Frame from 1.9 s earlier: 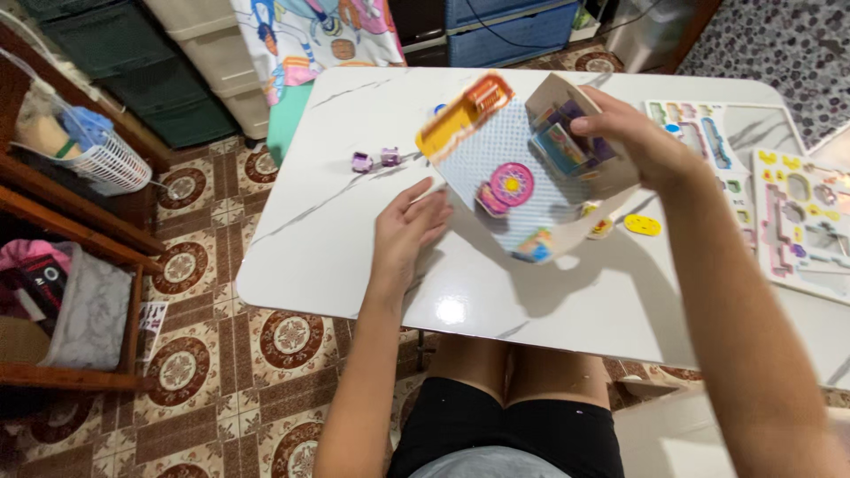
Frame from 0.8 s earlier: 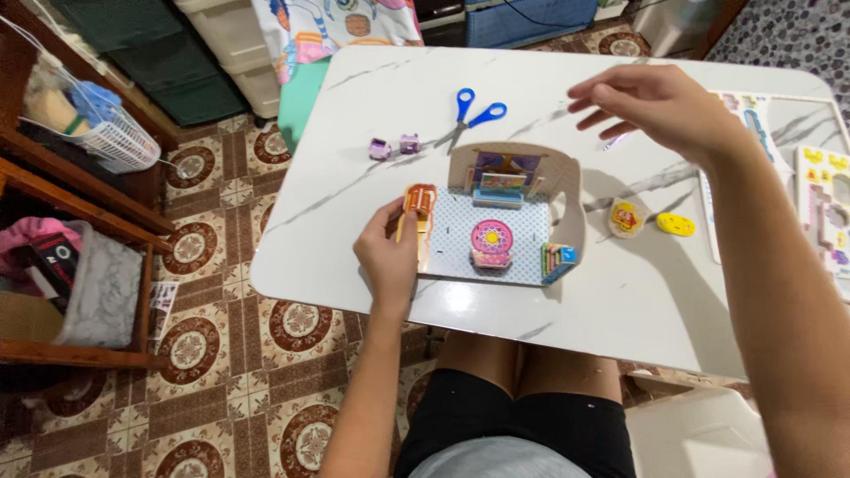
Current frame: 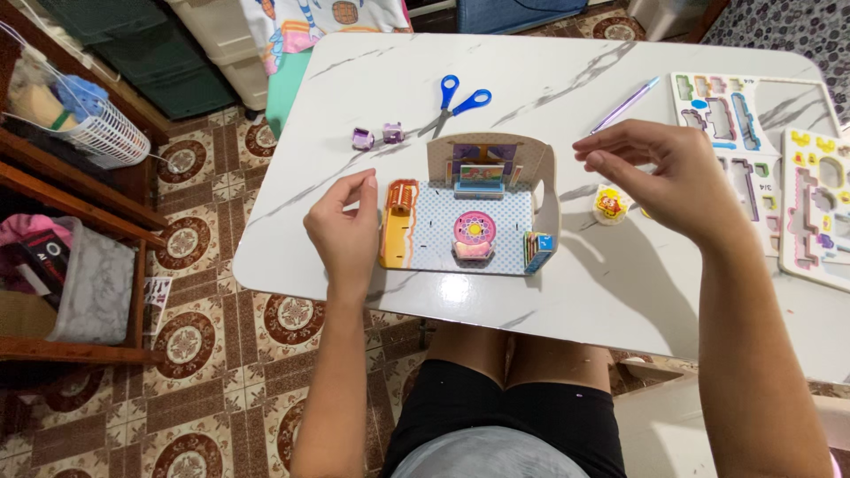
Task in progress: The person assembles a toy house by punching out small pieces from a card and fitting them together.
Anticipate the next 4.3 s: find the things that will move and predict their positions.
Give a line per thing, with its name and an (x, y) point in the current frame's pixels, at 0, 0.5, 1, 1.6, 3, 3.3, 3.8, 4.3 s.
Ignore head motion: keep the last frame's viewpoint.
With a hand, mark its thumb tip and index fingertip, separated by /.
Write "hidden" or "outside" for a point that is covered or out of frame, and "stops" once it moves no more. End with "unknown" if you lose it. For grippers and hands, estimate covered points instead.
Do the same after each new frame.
yellow oval piece: (658, 205) (658, 205) (658, 205) (678, 221) (680, 251) (745, 233) (692, 168) (639, 197)
punch-out card with yellow pieces: (817, 206) (817, 206) (817, 206) (817, 206) (758, 198) (746, 188) (748, 207) (748, 207)
punch-out card with large opening: (744, 113) (744, 113) (744, 113) (744, 113) (671, 105) stops
punch-out card with doll picture: (750, 197) (750, 197) (750, 197) (750, 197) (656, 188) (647, 170) (638, 201) (638, 201)
purple pen: (624, 105) (624, 105) (624, 105) (624, 105) (597, 101) (511, 89) stops
round yellow and red picture piece: (610, 204) (610, 204) (581, 192) stops
left hand: (368, 179)/(368, 167) (565, 190)/(569, 174) (611, 236)/(602, 194) (636, 219)/(640, 187) (650, 237)/(653, 228) (713, 217)/(718, 199) (684, 211)/(695, 174) (348, 119)/(351, 102)
right hand: (592, 160)/(583, 148) (732, 164)/(730, 151) (700, 224)/(702, 209) (652, 225)/(675, 215) (735, 227)/(826, 234) (727, 200)/(798, 176) (673, 187)/(666, 178) (616, 122)/(617, 109)

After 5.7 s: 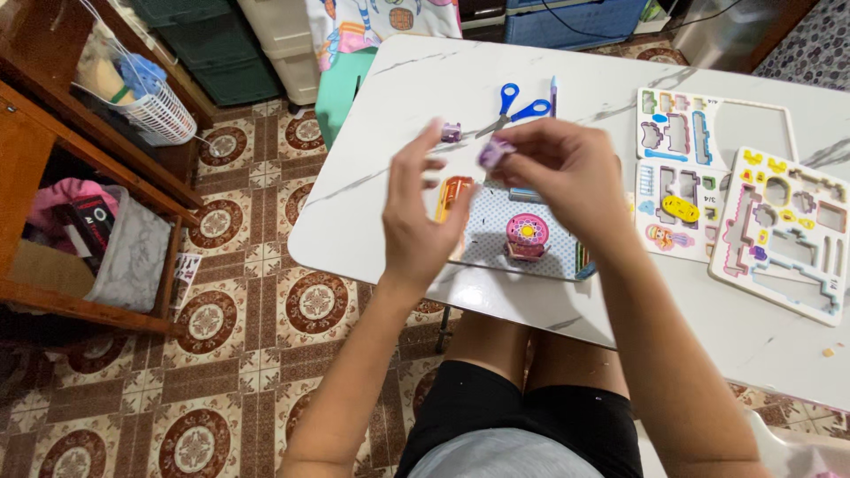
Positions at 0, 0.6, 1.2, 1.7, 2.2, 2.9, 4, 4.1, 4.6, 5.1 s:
cardboard toy house: (511, 223) (512, 217) (519, 199) (531, 157) (538, 152) (540, 151) (547, 154) stops
small purple toy chair: (495, 154) (503, 200) (521, 204) (531, 177) (523, 174) (522, 173) (555, 175) (577, 168) (733, 138) (735, 146)
left hand: (484, 194)/(447, 138) (454, 228)/(430, 214) (478, 229)/(463, 196) (488, 206)/(487, 189) (494, 204)/(505, 201) (496, 209)/(503, 205) (476, 197)/(474, 179) (473, 195)/(471, 177) (463, 192)/(461, 175) (460, 193)/(458, 171)
right hand: (504, 158)/(499, 138) (508, 211)/(503, 181) (514, 218)/(524, 187) (522, 199)/(551, 153) (516, 196)/(544, 162) (523, 190)/(544, 169) (565, 185)/(588, 171) (583, 175)/(609, 162) (727, 167)/(766, 156) (730, 175)/(783, 157)

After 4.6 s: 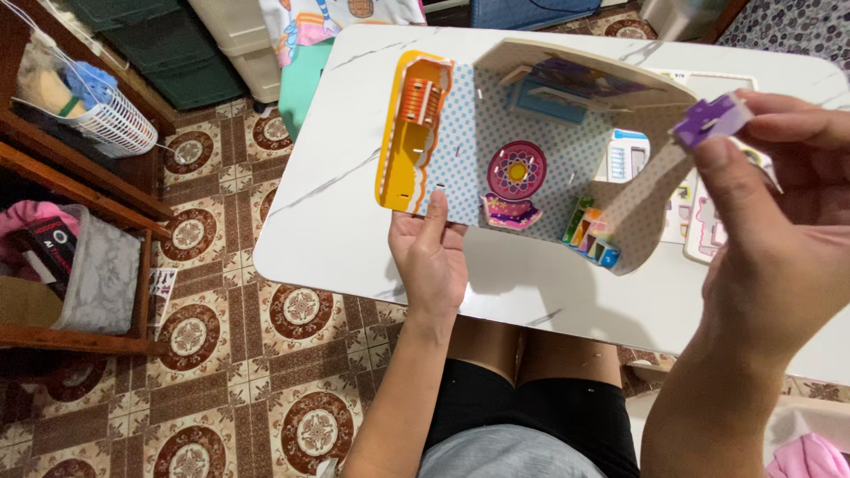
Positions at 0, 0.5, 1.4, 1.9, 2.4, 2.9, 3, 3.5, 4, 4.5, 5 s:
cardboard toy house: (525, 153) (525, 148) (483, 150) (450, 141) (447, 144) (456, 156) (461, 157) (460, 144) (487, 126) (483, 124) (491, 123)
small purple toy chair: (711, 121) (714, 129) (646, 186) (589, 152) (507, 141) (510, 132) (514, 128) (526, 171) (517, 166) (513, 168) (505, 170)
left hand: (439, 192)/(436, 174) (436, 193)/(432, 170) (420, 202)/(411, 185) (398, 188)/(405, 177) (411, 193)/(415, 173) (426, 197)/(432, 178) (463, 216)/(461, 198) (486, 220)/(487, 214) (496, 211)/(493, 197) (494, 211)/(488, 195) (499, 210)/(499, 188)
right hand: (707, 154)/(746, 140) (710, 162)/(763, 141) (670, 182)/(659, 151) (573, 162)/(567, 134) (503, 172)/(495, 130) (508, 161)/(508, 116) (510, 154)/(512, 112) (531, 192)/(522, 154) (522, 184)/(523, 154) (516, 191)/(524, 160) (521, 178)/(513, 156)

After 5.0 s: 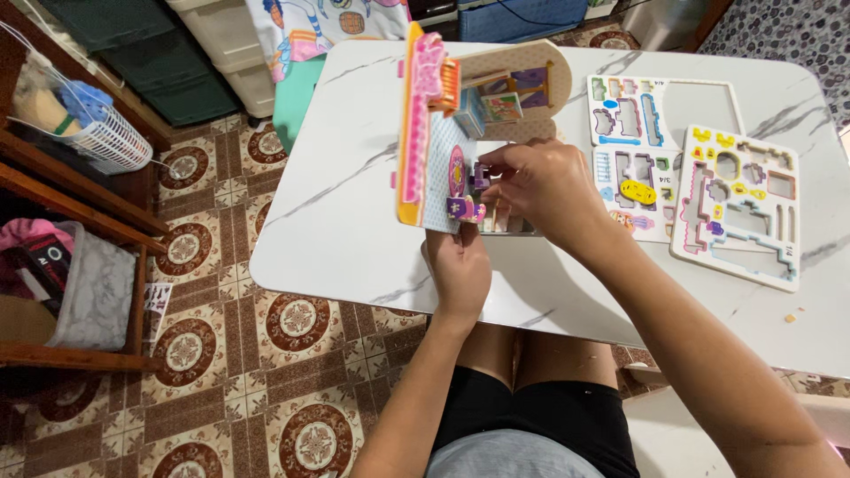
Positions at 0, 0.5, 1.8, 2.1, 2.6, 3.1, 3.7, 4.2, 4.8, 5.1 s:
cardboard toy house: (465, 130) (435, 121) (458, 117) (458, 110) (491, 97) (510, 92) (545, 94) (558, 94) (571, 107) (566, 106)
small purple toy chair: (481, 175) (486, 166) (468, 158) (472, 169) (480, 167) (500, 157) (519, 155) (526, 156) (536, 165) (533, 169)
left hand: (476, 214)/(475, 193) (457, 205)/(445, 183) (437, 174)/(439, 158) (433, 174)/(440, 159) (446, 163)/(463, 165) (464, 155)/(486, 170) (490, 168)/(507, 144) (501, 166)/(521, 144) (512, 170)/(528, 152) (511, 175)/(526, 155)
right hand: (497, 182)/(487, 161) (493, 178)/(485, 156) (474, 182)/(461, 144) (484, 188)/(465, 159) (491, 185)/(480, 153) (515, 173)/(506, 142) (540, 177)/(535, 146) (546, 176)/(548, 150) (551, 182)/(554, 163) (548, 188)/(550, 172)

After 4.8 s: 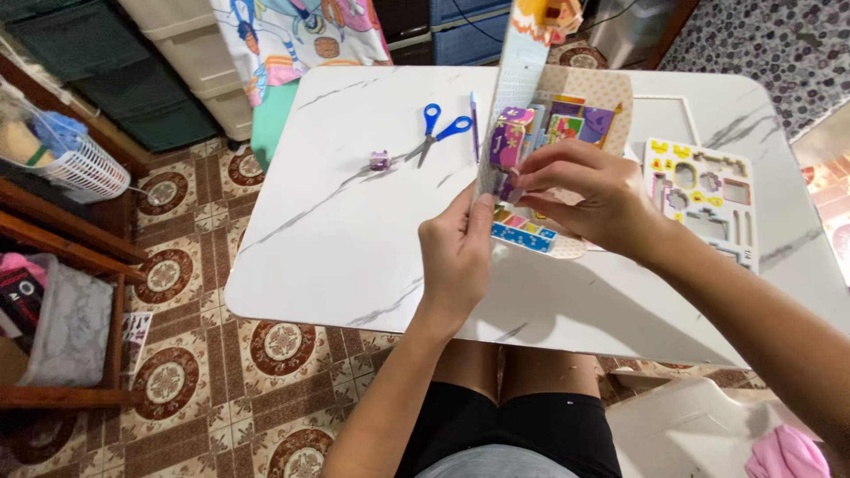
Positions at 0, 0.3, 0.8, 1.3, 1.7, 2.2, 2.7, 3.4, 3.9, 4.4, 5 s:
cardboard toy house: (538, 133) (533, 132) (535, 128) (540, 130) (541, 132) (539, 125) (547, 127) (544, 122) (508, 122) (513, 118) (505, 125)
left hand: (485, 194)/(501, 175) (485, 199)/(500, 179) (484, 198)/(499, 186) (490, 196)/(505, 182) (493, 200)/(509, 198) (489, 197)/(507, 194) (496, 192)/(511, 181) (487, 188)/(499, 166) (459, 186)/(482, 185) (457, 191)/(480, 186) (456, 197)/(480, 192)
right hand: (524, 204)/(525, 186) (521, 208)/(523, 194) (524, 210)/(529, 197) (526, 211)/(526, 196) (526, 208)/(527, 189) (530, 211)/(542, 192) (533, 209)/(546, 202) (518, 207)/(519, 191) (536, 187)/(542, 175) (506, 205)/(499, 166) (504, 203)/(494, 177)

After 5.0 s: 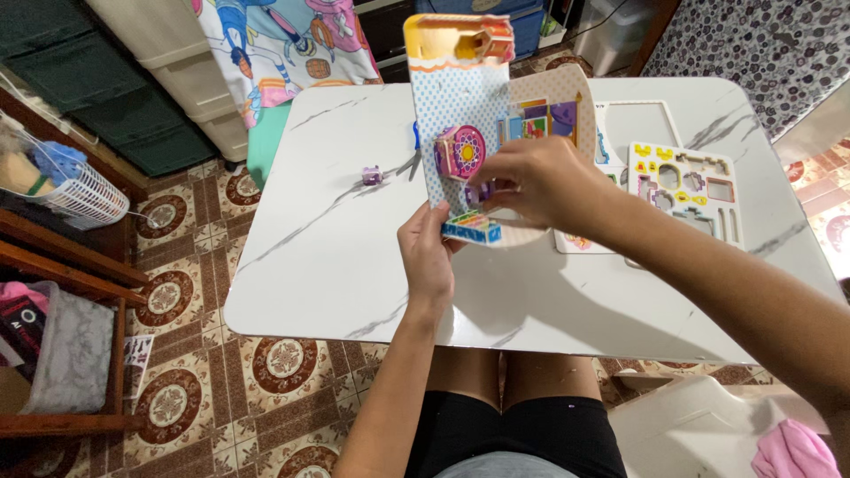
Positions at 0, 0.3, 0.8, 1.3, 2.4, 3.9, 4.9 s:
cardboard toy house: (485, 130) (463, 131) (458, 150) (450, 185) (291, 211) (445, 160) (457, 159)
small purple toy chair: (477, 194) (470, 185) (489, 184) (482, 190) (313, 178) (462, 145) (472, 146)
small purple toy chair: (372, 175) (372, 175) hidden hidden (388, 170) (428, 199) (436, 200)
left hand: (441, 202)/(464, 197) (433, 200)/(451, 197) (471, 227)/(461, 192) (327, 258)/(376, 229) (302, 289)/(275, 265) (436, 244)/(431, 238) (443, 245)/(435, 233)
right hand: (487, 206)/(476, 181) (542, 137)/(543, 120) (558, 150)/(541, 149) (515, 115)/(501, 126) (396, 178)/(389, 166) (435, 213)/(445, 205) (442, 210)/(454, 209)

